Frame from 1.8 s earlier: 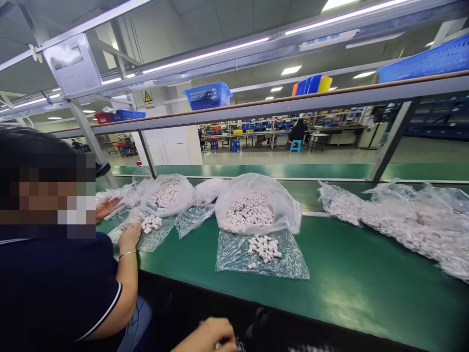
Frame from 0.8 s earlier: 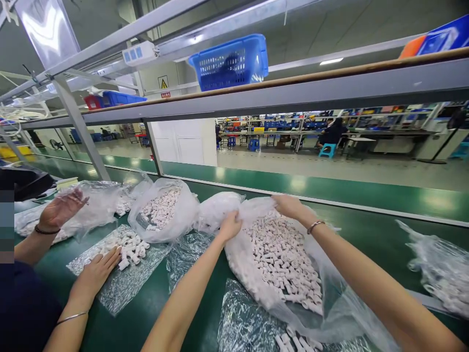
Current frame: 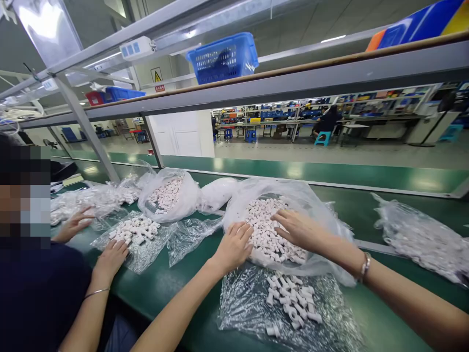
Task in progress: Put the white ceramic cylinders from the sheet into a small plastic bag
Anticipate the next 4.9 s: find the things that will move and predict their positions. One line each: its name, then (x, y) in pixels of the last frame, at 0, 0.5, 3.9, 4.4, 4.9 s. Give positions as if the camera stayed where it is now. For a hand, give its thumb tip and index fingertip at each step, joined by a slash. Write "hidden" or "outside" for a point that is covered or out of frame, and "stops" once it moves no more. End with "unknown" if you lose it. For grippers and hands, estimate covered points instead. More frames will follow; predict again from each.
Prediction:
left hand: (252, 246)/(256, 229) (233, 256)/(235, 250) unknown
right hand: (275, 227)/(271, 224) (283, 249)/(281, 239) unknown

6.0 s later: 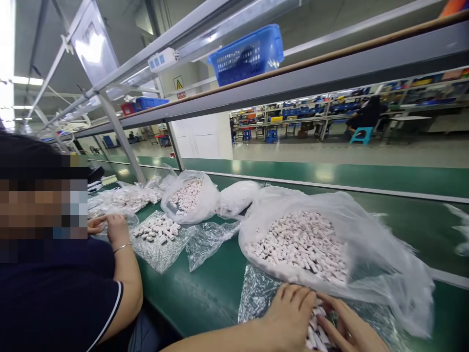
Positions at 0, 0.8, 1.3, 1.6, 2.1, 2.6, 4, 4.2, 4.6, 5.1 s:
handful of white ceramic cylinders: hidden hidden hidden hidden (289, 310) (292, 315) outside outside outside (388, 340)

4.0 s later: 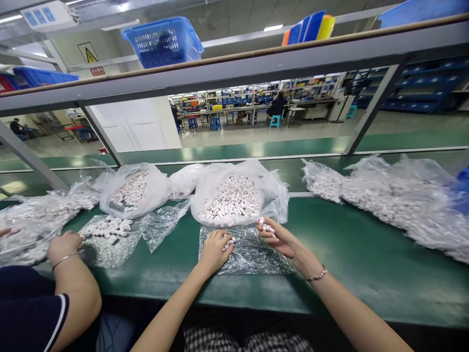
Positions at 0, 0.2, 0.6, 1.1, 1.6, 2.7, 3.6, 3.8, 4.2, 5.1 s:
right hand: (260, 215)/(261, 229) (267, 223)/(269, 237) (257, 228)/(262, 237) (264, 227)/(258, 226) (264, 231)/(258, 229) (265, 222)/(262, 226) (270, 220)/(264, 221) (269, 218)/(265, 220) (236, 239)/(232, 235) (237, 223)/(236, 227)

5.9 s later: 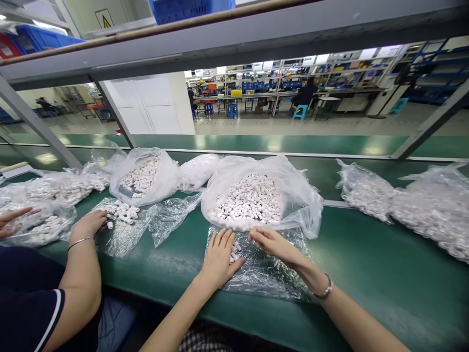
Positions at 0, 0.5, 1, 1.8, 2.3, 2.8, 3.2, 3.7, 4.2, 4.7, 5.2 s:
left hand: (243, 258)/(238, 235) (241, 258)/(236, 234) (236, 258)/(227, 231) (235, 258)/(229, 234) (233, 257)/(228, 234) (228, 250)/(224, 230) (213, 241)/(214, 228) stops
right hand: (250, 231)/(250, 241) (243, 234)/(244, 240) (231, 239)/(235, 240) (270, 239)/(270, 237) (233, 244)/(238, 246) (233, 249)/(239, 249) (240, 230)/(237, 240) (223, 236)/(227, 237) (221, 240)/(224, 241) (233, 233)/(235, 239) (265, 245)/(267, 245)

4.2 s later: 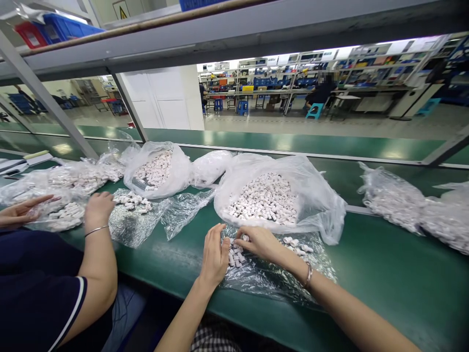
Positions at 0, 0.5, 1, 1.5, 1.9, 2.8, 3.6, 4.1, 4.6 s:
left hand: (226, 238)/(227, 225) (226, 238)/(226, 226) (227, 239)/(227, 227) (225, 236)/(225, 226) (226, 237)/(226, 226) (224, 236)/(225, 226) (239, 257)/(227, 234) (234, 257)/(224, 234) (233, 258)/(222, 233)
right hand: (235, 239)/(238, 240) (249, 233)/(250, 239) (281, 248)/(283, 248) (243, 253)/(240, 248) (254, 239)/(247, 239) (239, 265)/(238, 255) (259, 241)/(259, 237) (235, 233)/(232, 231) (228, 241)/(232, 242)

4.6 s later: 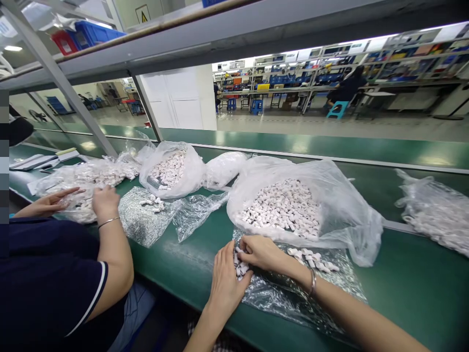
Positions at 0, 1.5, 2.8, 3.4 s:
small bunch of white ceramic cylinders: (241, 266) (241, 266) (264, 263) (274, 256)
left hand: (246, 269)/(235, 241) (248, 269)/(238, 243) (223, 256)/(220, 241) (233, 258)/(231, 247)
right hand: (241, 251)/(245, 252) (287, 256)/(289, 257) (255, 245)/(250, 260) (270, 253)/(272, 263)

